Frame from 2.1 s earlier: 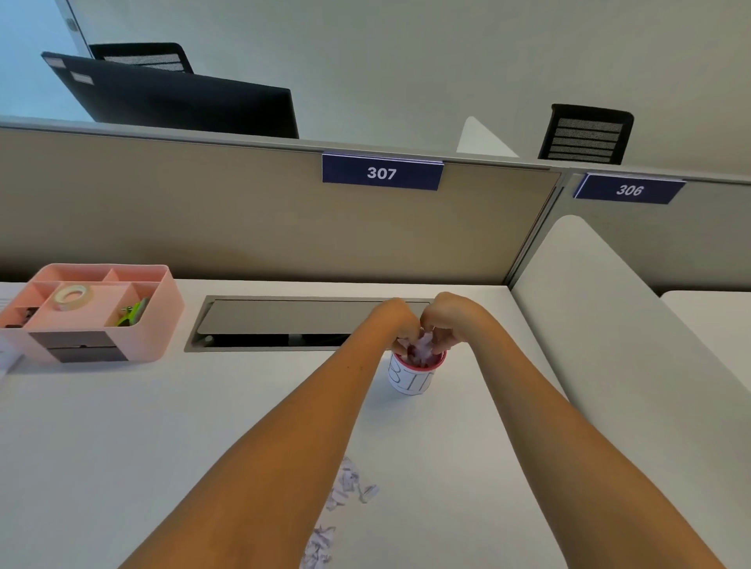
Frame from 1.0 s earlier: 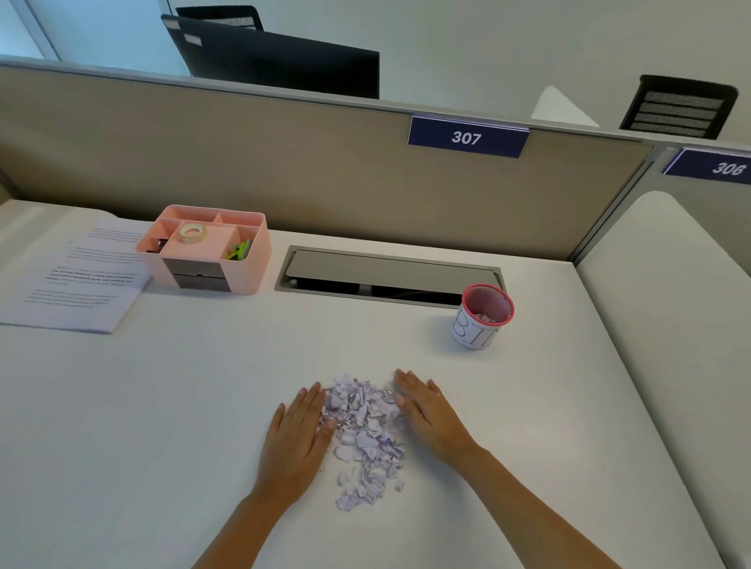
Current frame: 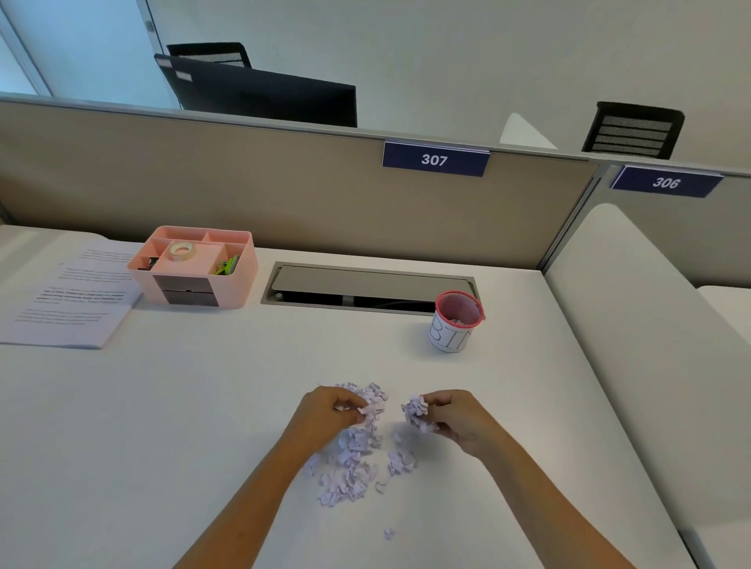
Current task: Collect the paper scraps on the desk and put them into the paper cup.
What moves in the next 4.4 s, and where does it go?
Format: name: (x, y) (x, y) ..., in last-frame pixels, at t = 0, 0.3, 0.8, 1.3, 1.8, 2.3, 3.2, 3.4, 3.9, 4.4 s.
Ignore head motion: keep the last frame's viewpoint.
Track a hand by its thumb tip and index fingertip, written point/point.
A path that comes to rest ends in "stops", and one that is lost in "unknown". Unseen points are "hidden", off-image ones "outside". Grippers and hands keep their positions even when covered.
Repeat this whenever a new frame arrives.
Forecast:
pile of white paper scraps: (354, 452) (354, 452) (354, 452) (354, 452) (354, 452) (354, 452) (350, 429) (350, 426) stops
bunch of white paper scraps: (415, 412) (445, 362) (467, 302) (459, 314) hidden hidden hidden hidden hidden hidden
bunch of white paper scraps: (365, 409) (408, 363) (456, 301) hidden hidden hidden hidden hidden hidden hidden
bunch of white paper scraps: hidden hidden hidden hidden hidden hidden hidden hidden (417, 397) (468, 307)
left hand: (360, 414)/(367, 406) (409, 361)/(415, 351) (452, 299)/(456, 296) (450, 299)/(449, 296) (397, 321)/(406, 319) (291, 451)/(280, 423) (306, 463)/(308, 438) (306, 463)/(303, 425) (283, 413)/(288, 389) (286, 406)/(285, 386)
right hand: (418, 416)/(410, 407) (449, 365)/(443, 353) (474, 297)/(472, 294) (477, 295)/(473, 296) (440, 321)/(437, 323) (386, 464)/(410, 437) (342, 480)/(340, 444) (360, 500)/(354, 475) (421, 400)/(418, 388) (473, 307)/(471, 308)

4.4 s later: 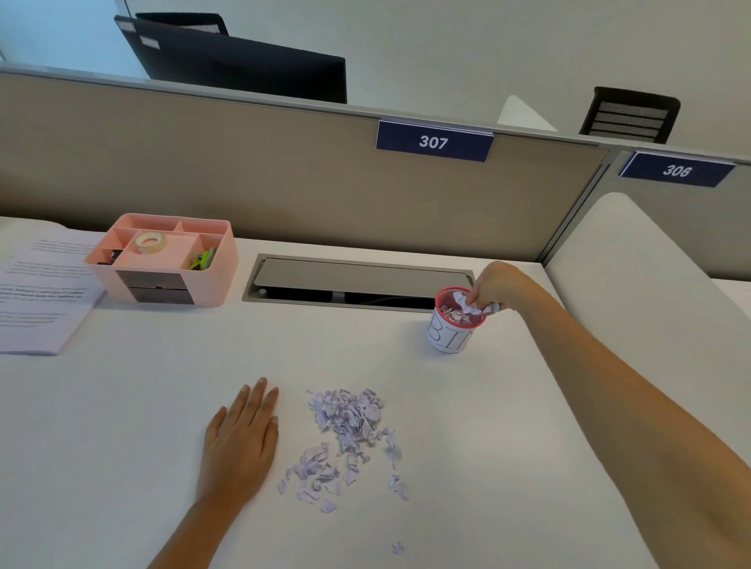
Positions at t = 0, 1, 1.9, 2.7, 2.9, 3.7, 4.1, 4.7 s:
pile of white paper scraps: (343, 434) (343, 434) (353, 442) (376, 453) (376, 453) (376, 453) (376, 453) (346, 452)
bunch of white paper scraps: (472, 305) (457, 317) hidden hidden hidden hidden hidden hidden
left hand: (271, 419)/(271, 394) (268, 421)/(270, 392) (345, 423)/(351, 396) (466, 309)/(465, 302) unknown
right hand: (478, 305)/(474, 305) (374, 417)/(391, 379) (406, 423)/(396, 420) (479, 309)/(477, 304) (475, 306)/(473, 298) (435, 393)/(432, 385) (386, 564)/(401, 472) (378, 444)/(369, 430)

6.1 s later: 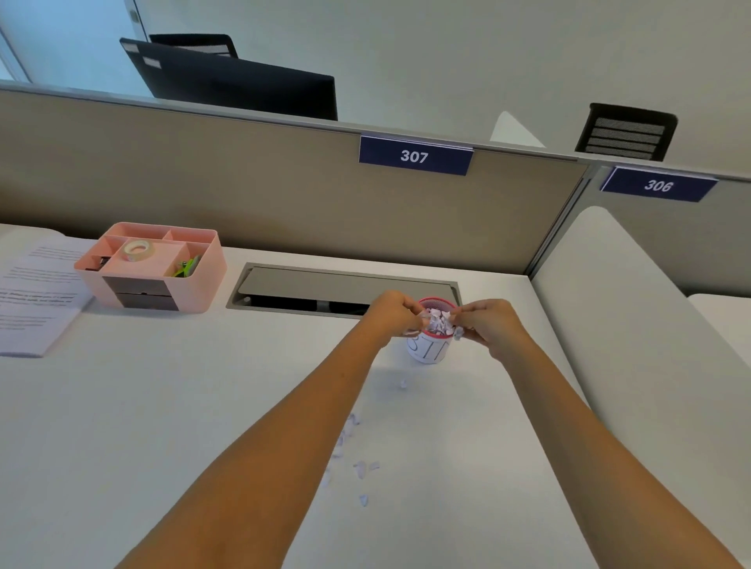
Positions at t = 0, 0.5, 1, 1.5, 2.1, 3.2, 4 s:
pile of white paper scraps: (349, 446) (349, 446) (349, 446) (349, 446) (349, 446) (302, 468) (311, 460)
left hand: (429, 324)/(426, 321) (432, 304)/(426, 304) (355, 318)/(364, 319) (261, 378)/(263, 363) (257, 388)/(260, 366) (263, 424)/(263, 406) (254, 424)/(256, 394)
right hand: (450, 321)/(449, 316) (449, 305)/(450, 303) (442, 310)/(441, 306) (426, 326)/(426, 322) (442, 291)/(438, 294) (282, 449)/(282, 414) (288, 493)/(343, 418)

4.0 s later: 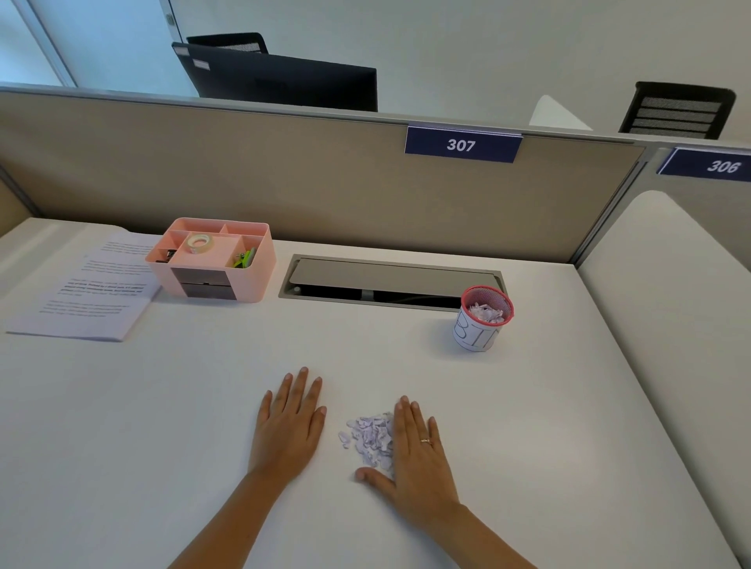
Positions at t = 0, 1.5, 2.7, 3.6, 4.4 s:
pile of white paper scraps: (373, 439) (381, 430) (381, 430) (361, 423) (381, 421)
bunch of white paper scraps: hidden (468, 393) (486, 309) hidden hidden
left hand: (319, 404)/(315, 377) (386, 387)/(396, 384) (421, 298)/(428, 298) (304, 424)/(311, 405) (304, 421)/(313, 401)
right hand: (353, 468)/(399, 401) (465, 391)/(463, 383) (506, 283)/(497, 281) (345, 431)/(385, 379) (392, 430)/(386, 400)

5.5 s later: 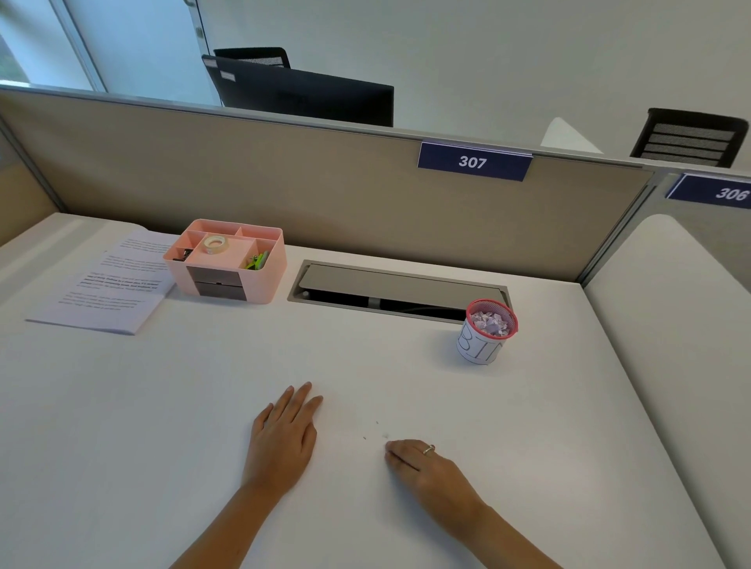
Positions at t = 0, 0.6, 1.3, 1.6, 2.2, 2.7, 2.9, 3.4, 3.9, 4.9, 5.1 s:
pile of white paper scraps: (388, 443) (495, 335) hidden hidden hidden hidden hidden hidden hidden hidden hidden
left hand: (308, 420)/(316, 403) (321, 413)/(320, 399) (327, 408)/(324, 395) stops
right hand: (398, 475)/(383, 468) (492, 343)/(494, 336) (502, 304)/(495, 300) (441, 409)/(445, 396) (376, 481)/(401, 436) (351, 428)/(380, 385) (351, 444)/(364, 405) (403, 486)/(388, 474) (452, 390)/(451, 385) (470, 382)/(466, 384) (470, 410)/(462, 413)

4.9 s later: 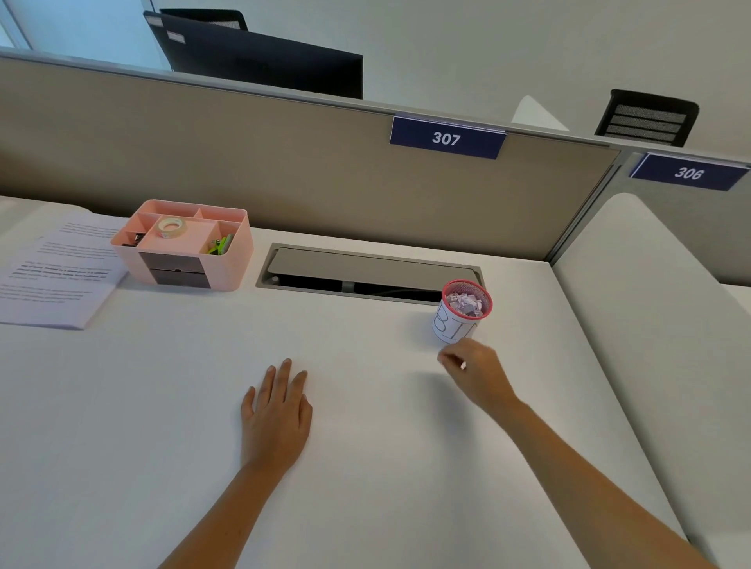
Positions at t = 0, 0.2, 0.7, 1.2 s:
right hand: (447, 363)/(443, 366) (447, 391)/(439, 394) (442, 380)/(440, 387) (461, 337)/(461, 338)

